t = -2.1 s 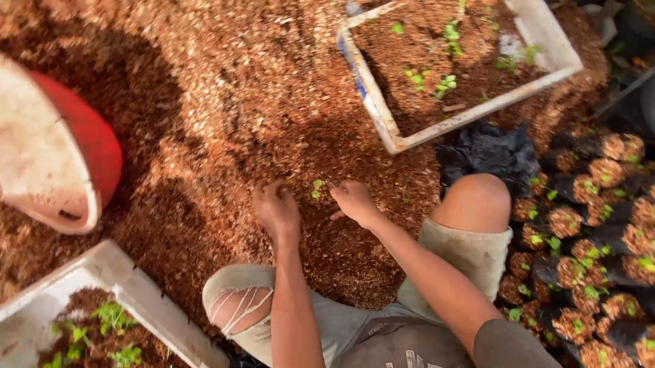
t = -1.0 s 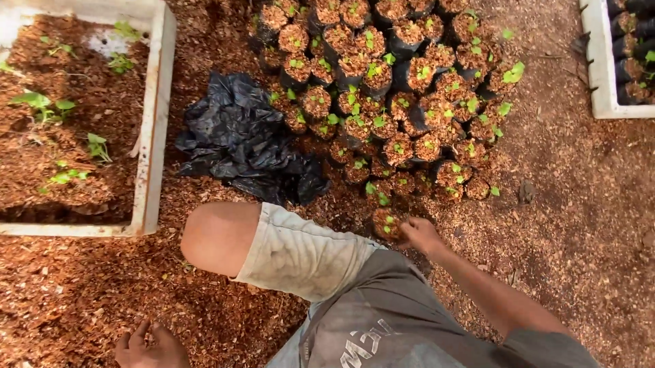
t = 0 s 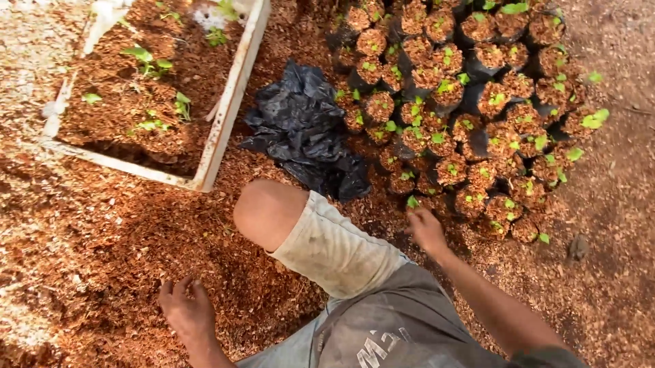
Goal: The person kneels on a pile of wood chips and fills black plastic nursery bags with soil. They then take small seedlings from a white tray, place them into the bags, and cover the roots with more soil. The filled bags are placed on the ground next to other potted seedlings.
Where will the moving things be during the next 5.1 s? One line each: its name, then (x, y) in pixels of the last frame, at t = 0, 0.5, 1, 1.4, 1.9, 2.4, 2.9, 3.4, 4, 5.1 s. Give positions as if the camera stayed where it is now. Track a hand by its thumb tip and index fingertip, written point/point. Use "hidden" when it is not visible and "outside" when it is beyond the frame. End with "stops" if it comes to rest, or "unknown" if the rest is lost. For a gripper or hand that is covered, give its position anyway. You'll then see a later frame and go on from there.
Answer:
black plastic nursery bag: hidden (347, 179) (351, 173) (333, 170) (292, 101) (82, 258) (95, 274) (94, 283) (102, 278) (121, 277)
left hand: (198, 284)/(192, 279) (200, 285)/(190, 277) (198, 283)/(188, 274) (196, 284)/(188, 275) (193, 283)/(183, 273) (47, 315)/(88, 290) (66, 303)/(77, 292) (75, 304)/(55, 303) (85, 315)/(64, 311) (109, 290)/(110, 291)
right hand: (411, 216)/(409, 214) (363, 175)/(363, 164) (375, 172)/(370, 165) (321, 168)/(325, 152) (313, 92)/(322, 93) (95, 251)/(82, 239) (134, 273)/(134, 287) (92, 266)/(98, 272) (110, 263)/(105, 262) (147, 278)/(124, 289)

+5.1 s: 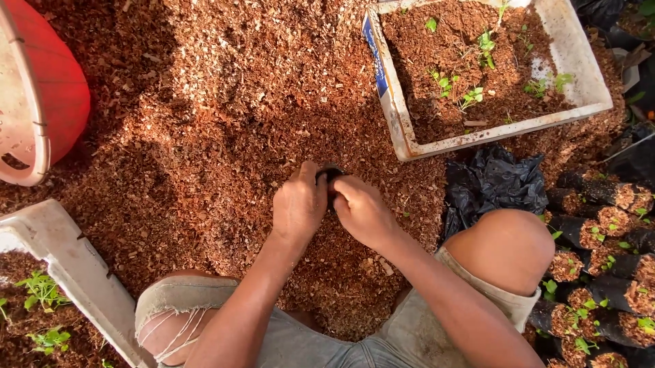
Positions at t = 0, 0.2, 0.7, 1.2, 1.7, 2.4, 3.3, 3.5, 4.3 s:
black plastic nursery bag: (329, 178) (327, 180) (292, 156) (247, 153) (245, 151) (320, 182) (322, 182) (318, 197) (318, 193)
left hand: (320, 177)/(318, 177) (311, 192)/(311, 188) (253, 160)/(264, 145) (213, 163)/(231, 161) (224, 164)/(233, 131) (313, 190)/(322, 171) (307, 190)/(318, 170) (297, 192)/(304, 180) (298, 190)/(300, 184)
right hand: (343, 197)/(327, 187) (336, 208)/(322, 183) (353, 138)/(351, 126) (277, 166)/(268, 148) (268, 228)/(259, 208) (341, 173)/(332, 157) (336, 184)/(336, 185) (331, 195)/(339, 202) (335, 192)/(339, 192)

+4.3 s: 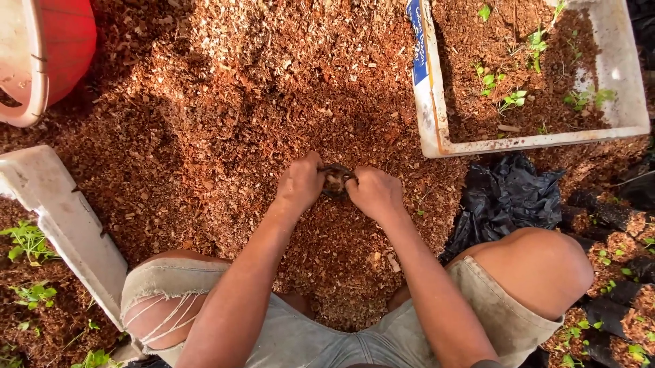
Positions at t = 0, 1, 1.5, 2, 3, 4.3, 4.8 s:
left hand: (316, 176)/(319, 170) (317, 182)/(316, 165) (316, 177)/(315, 165) (310, 171)/(313, 164) (314, 164)/(321, 155) (309, 167)/(314, 162) (316, 169)/(315, 163)
right hand: (353, 183)/(357, 183) (350, 187)/(345, 176) (346, 207)/(341, 194) (352, 192)/(350, 186) (336, 195)/(335, 198) (342, 188)/(335, 177) (332, 197)/(327, 186)

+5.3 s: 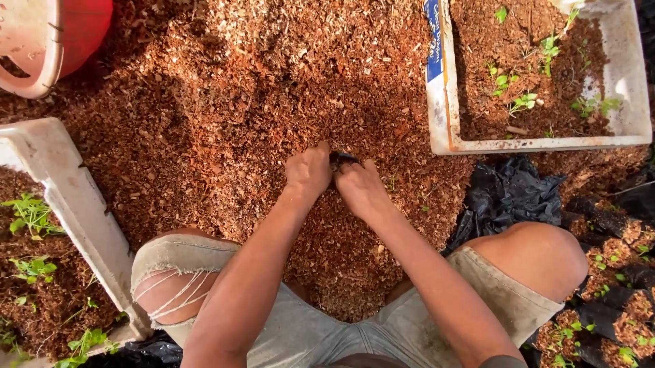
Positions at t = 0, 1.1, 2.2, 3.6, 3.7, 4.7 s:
black plastic nursery bag: (342, 164) (341, 170) (333, 177) (332, 178) (332, 178) (337, 165)
left hand: (317, 167)/(322, 163) (316, 163)/(318, 156) (322, 158)/(327, 147) (322, 145)/(328, 141) (325, 141)/(330, 136) (313, 170)/(316, 153)
right hand: (347, 183)/(338, 186) (339, 194)/(334, 198) (331, 234)/(324, 212) (340, 203)/(331, 185) (340, 201)/(331, 182) (343, 198)/(339, 186)

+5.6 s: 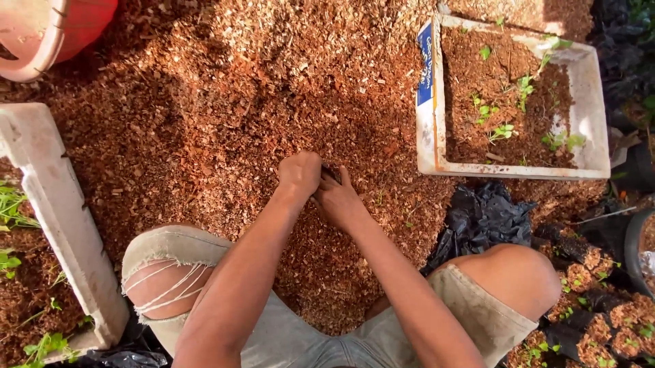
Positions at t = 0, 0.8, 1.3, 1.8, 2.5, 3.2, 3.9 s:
small green seedling: (380, 198) (380, 198) (380, 198) (380, 198) (361, 185) (339, 170) (327, 173)
left hand: (313, 167)/(318, 173) (318, 170)/(324, 167) (314, 178)/(319, 173) (320, 167)/(323, 173) (316, 166)/(315, 162) (337, 176)/(342, 164) (322, 175)/(322, 173)
right hand: (315, 200)/(316, 190) (324, 204)/(315, 199) (311, 208)/(312, 191) (306, 202)/(315, 182) (390, 195)/(378, 189) (340, 174)/(339, 168) (350, 194)/(351, 178)

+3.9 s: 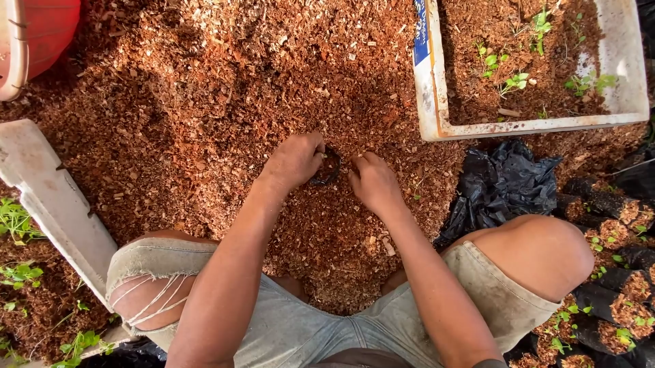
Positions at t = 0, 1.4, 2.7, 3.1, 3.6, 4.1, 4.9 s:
left hand: (318, 158)/(317, 155) (316, 161)/(318, 159) (314, 163)/(318, 163) (317, 169)/(323, 160) (298, 169)/(315, 153) (302, 156)/(312, 154) (309, 168)/(307, 149)
right hand: (349, 175)/(349, 158) (336, 145)/(322, 135) (331, 175)/(337, 158) (331, 168)/(322, 150) (325, 214)/(326, 197) (326, 172)/(328, 157) (342, 169)/(339, 162)

